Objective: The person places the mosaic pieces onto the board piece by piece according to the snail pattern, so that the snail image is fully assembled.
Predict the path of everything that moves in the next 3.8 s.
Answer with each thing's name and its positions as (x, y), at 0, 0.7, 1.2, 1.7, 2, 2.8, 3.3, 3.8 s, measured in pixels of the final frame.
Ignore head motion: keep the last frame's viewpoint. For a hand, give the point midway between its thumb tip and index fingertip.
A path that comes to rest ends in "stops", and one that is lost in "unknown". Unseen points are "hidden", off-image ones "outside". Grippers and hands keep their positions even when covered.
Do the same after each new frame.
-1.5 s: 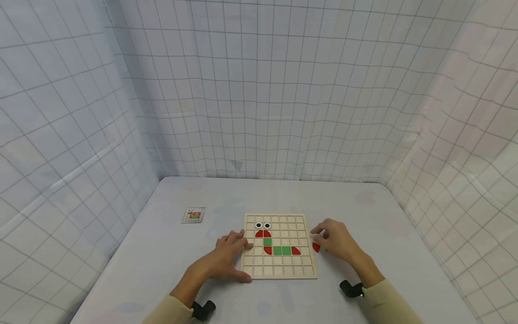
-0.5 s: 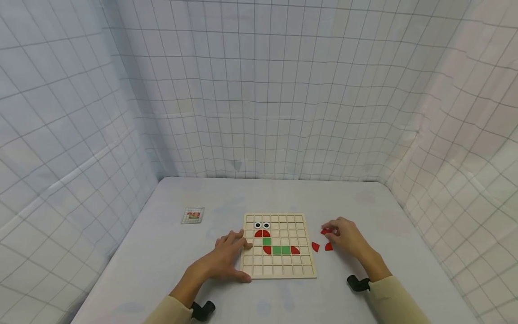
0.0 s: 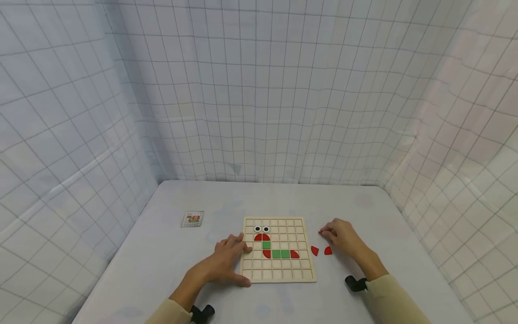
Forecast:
red quarter-circle mosaic piece: (321, 232) (312, 224) (298, 225) (282, 234) (277, 234) stops
right hand: (313, 234) (304, 223) (290, 223) (275, 231) (269, 231) (268, 234) stops

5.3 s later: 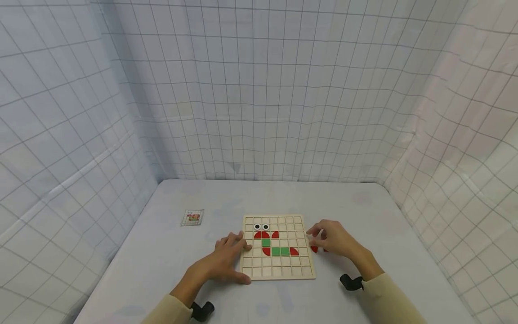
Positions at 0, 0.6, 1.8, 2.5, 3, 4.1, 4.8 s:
red quarter-circle mosaic piece: (314, 248) (314, 247) (314, 243) (304, 240) (292, 241) (275, 243) (274, 243)
right hand: (300, 239) (303, 249) (304, 246) (295, 243) (283, 243) (266, 246) (267, 246)

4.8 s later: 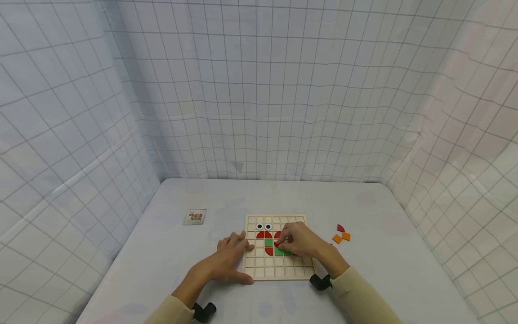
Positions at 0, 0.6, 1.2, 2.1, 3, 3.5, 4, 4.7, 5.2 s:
orange square mosaic piece: (346, 236) (346, 236) (346, 236) (346, 236) (346, 236) (347, 236) (345, 236) (338, 234) (326, 234)
right hand: (270, 246) (270, 243) (271, 243) (294, 237) (327, 236) (334, 239) (334, 240) (327, 236) (315, 234)

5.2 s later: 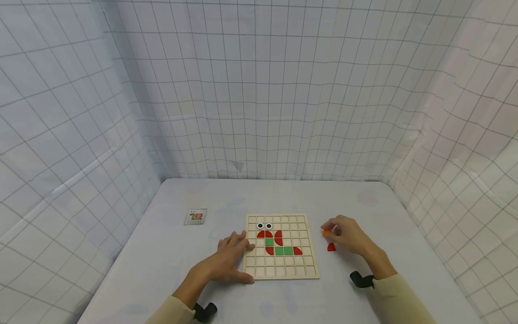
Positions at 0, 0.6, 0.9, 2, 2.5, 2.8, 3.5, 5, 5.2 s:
orange square mosaic piece: (327, 233) (313, 234) (303, 235) (290, 236) stops
right hand: (315, 234) (302, 234) (293, 236) (281, 237) (280, 235) (280, 234) (278, 235) (305, 232) (313, 233)

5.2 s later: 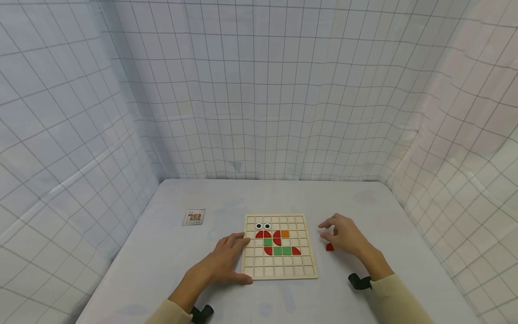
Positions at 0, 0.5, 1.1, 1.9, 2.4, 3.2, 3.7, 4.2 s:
orange square mosaic piece: (336, 237) (336, 237) (335, 238) (334, 237) (326, 237) (304, 239) (294, 242) (289, 243)
right hand: (312, 233) (325, 237) (324, 241) (323, 238) (315, 236) (294, 239) (286, 244) (281, 245)

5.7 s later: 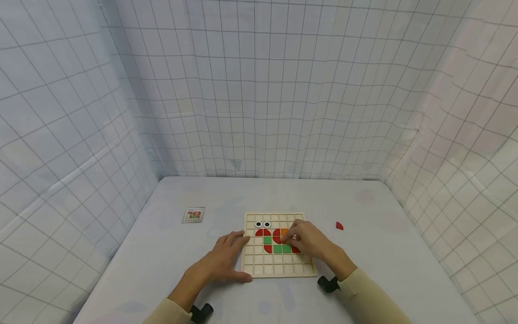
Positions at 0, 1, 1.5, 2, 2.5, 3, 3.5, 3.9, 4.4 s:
red quarter-circle mosaic piece: (339, 226) (339, 226) (339, 226) (339, 224) (339, 225) (335, 225) (331, 224) (325, 224) (313, 226)
right hand: (276, 243) (301, 230) (321, 225) (328, 226) (326, 227) (324, 228) (320, 227) (313, 227) (303, 227)

